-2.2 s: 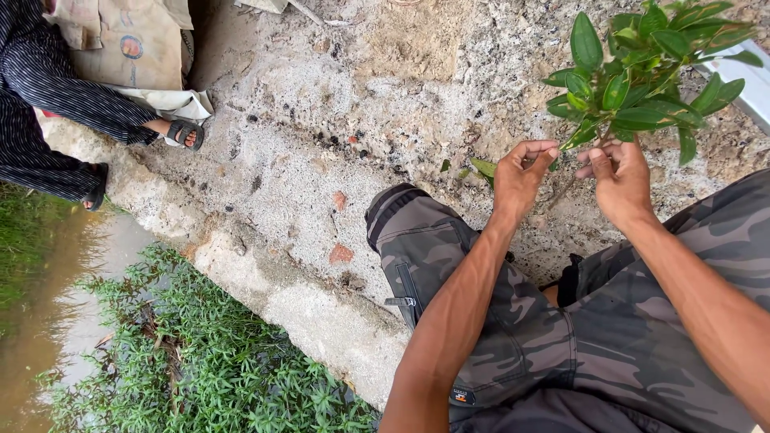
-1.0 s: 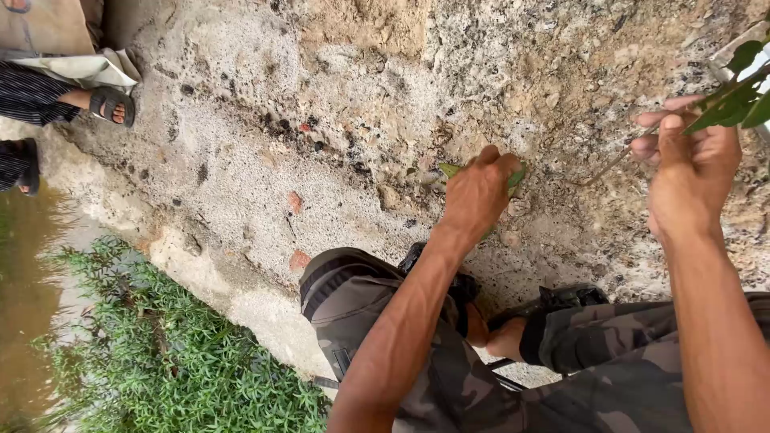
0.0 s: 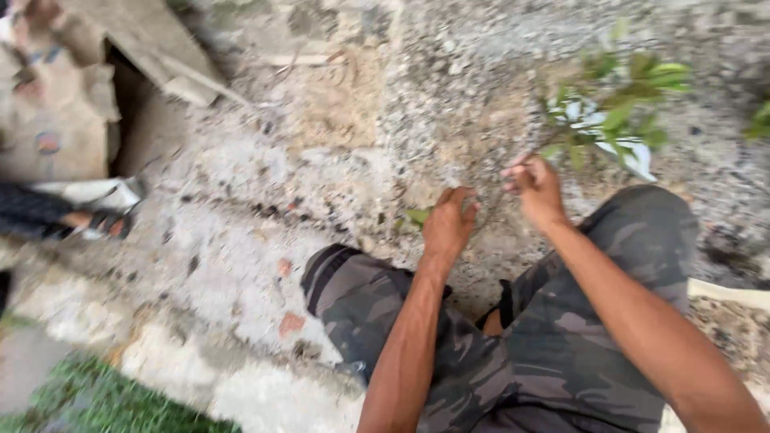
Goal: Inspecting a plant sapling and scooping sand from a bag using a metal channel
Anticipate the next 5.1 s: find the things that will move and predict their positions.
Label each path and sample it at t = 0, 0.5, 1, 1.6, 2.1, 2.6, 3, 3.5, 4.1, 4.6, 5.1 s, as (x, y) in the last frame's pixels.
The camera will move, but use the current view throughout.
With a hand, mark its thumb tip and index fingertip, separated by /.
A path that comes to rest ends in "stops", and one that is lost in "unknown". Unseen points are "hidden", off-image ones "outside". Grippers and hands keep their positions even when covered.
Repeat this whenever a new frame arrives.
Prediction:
green leafy sapling: (602, 114) (478, 146) (524, 123) (451, 160) (483, 130) (470, 135) (476, 138) (468, 141) (472, 142) (514, 127) (507, 150)
left hand: (474, 207)/(474, 194) (478, 193)/(467, 183) (474, 189)/(479, 194) (473, 197)/(473, 195) (491, 198)/(488, 187) (492, 196)/(488, 191) (486, 197)/(486, 191) (484, 194)/(475, 193) (486, 202)/(486, 187) (459, 186)/(466, 180) (439, 188)/(431, 167)
right hand: (519, 162)/(514, 161) (497, 201)/(501, 172) (506, 186)/(500, 184) (498, 211)/(483, 205) (487, 203)/(489, 198) (484, 205)/(482, 195) (481, 205)/(483, 202) (485, 204)/(483, 195) (497, 202)/(490, 186) (498, 185)/(491, 181) (486, 185)/(481, 192)

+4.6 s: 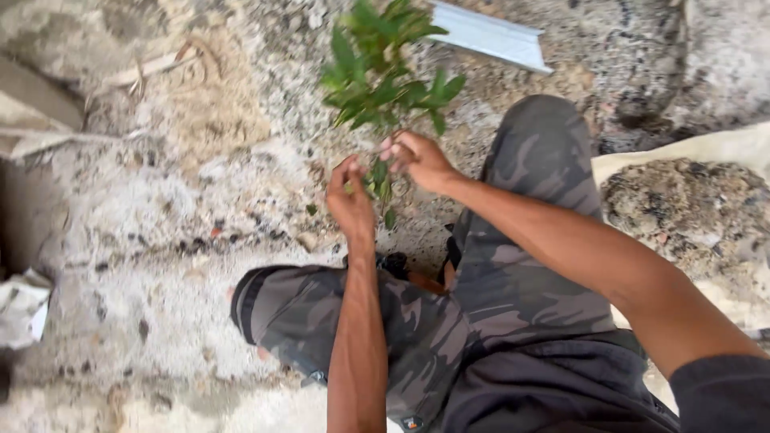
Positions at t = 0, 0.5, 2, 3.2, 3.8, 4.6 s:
green leafy sapling: (385, 78) (388, 107) (383, 135) (377, 126) stops
left hand: (350, 168)/(356, 159) (332, 178)/(311, 160) (335, 181)/(350, 177) (359, 171)/(343, 154) (371, 173)/(366, 161) (368, 181)/(361, 165)
right hand: (394, 148)/(386, 146) (383, 153)/(381, 161) (378, 156)/(369, 158) (377, 166)/(366, 167) (387, 175)/(375, 173) (396, 177)/(383, 163)

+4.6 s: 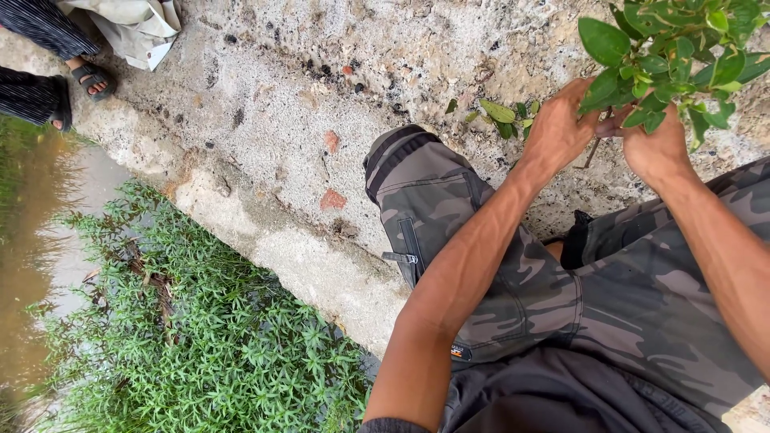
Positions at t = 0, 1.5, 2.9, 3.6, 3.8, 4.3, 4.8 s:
green leafy sapling: (668, 63) (645, 41) (632, 50) (633, 51) (636, 45) (610, 45) (617, 30)
left hand: (594, 114)/(600, 92) (599, 98)/(598, 86) (585, 108)/(575, 119) (588, 95)/(569, 129) (586, 98)/(571, 130) (583, 93)/(577, 90) (556, 75)/(556, 65)
right hand: (621, 130)/(622, 106) (622, 102)/(621, 101) (621, 114)/(608, 104) (615, 120)/(607, 125) (612, 113)/(606, 121) (613, 100)/(605, 100) (618, 99)/(612, 98)

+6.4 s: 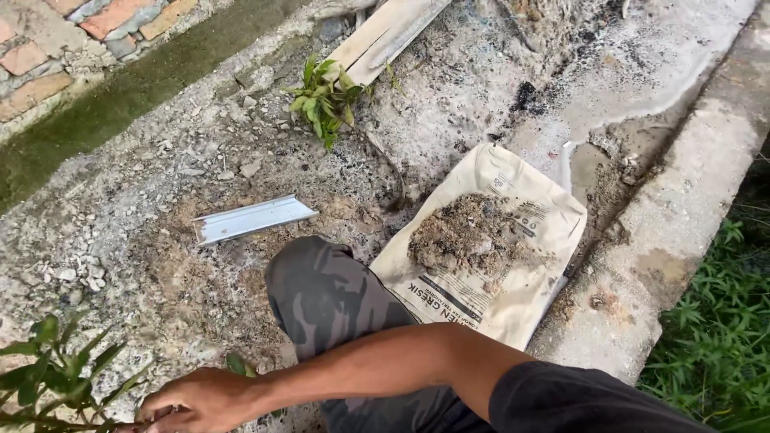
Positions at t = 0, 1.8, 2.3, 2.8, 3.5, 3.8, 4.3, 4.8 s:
green leafy sapling: (54, 379) (105, 386) (95, 398) (66, 388) (110, 369) (112, 378) (108, 379) (100, 378)
right hand: (160, 429)/(143, 424) (185, 412)/(160, 406) (204, 410)/(163, 403) outside (147, 418)/(148, 419) (151, 410)/(148, 410) (157, 407)/(181, 411) (174, 396)/(174, 399)

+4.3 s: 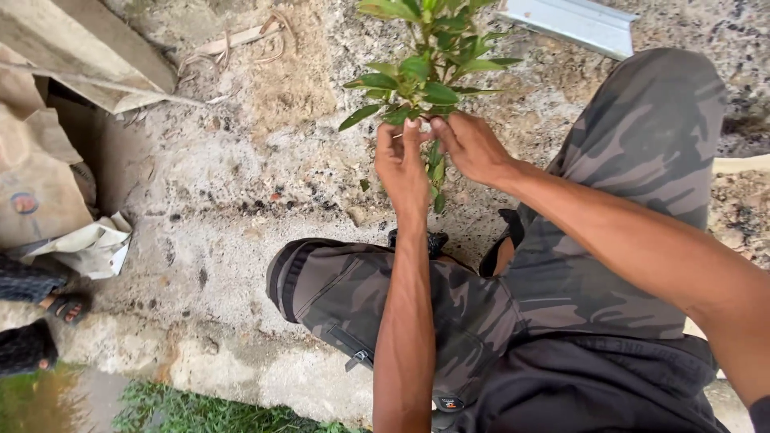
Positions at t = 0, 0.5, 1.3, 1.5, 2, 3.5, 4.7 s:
green leafy sapling: (423, 70) (425, 62) (440, 62) (444, 56) (435, 61) (434, 61) (455, 37)
left hand: (414, 126)/(412, 116) (449, 113)/(421, 105) (451, 110)/(438, 104) (457, 112)/(449, 106) (446, 117)/(441, 110) (439, 117)/(441, 110) (421, 125)/(373, 95)
right hand: (433, 126)/(439, 146) (446, 128)/(439, 131) (453, 130)/(455, 139) (452, 133)/(451, 142) (443, 146)/(436, 133) (444, 148)/(438, 134) (451, 117)/(454, 103)

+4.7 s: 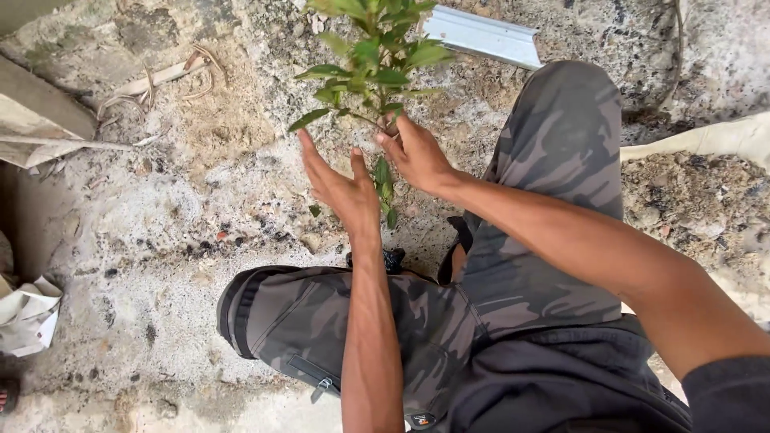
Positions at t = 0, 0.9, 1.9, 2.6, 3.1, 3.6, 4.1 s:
green leafy sapling: (373, 66) (345, 108) (308, 115) (315, 102) (340, 94) (338, 101) (318, 94)
left hand: (353, 152)/(299, 129) (371, 153)/(368, 148) (345, 175)/(348, 172) (364, 156)/(362, 148) (372, 152)/(369, 152) (370, 155)/(367, 152) (359, 163)/(354, 158)
right hand: (382, 141)/(383, 127) (381, 160)/(381, 161) (357, 158)/(363, 156) (366, 147)/(364, 144) (369, 157)/(371, 152) (376, 162)/(373, 157) (384, 165)/(376, 133)

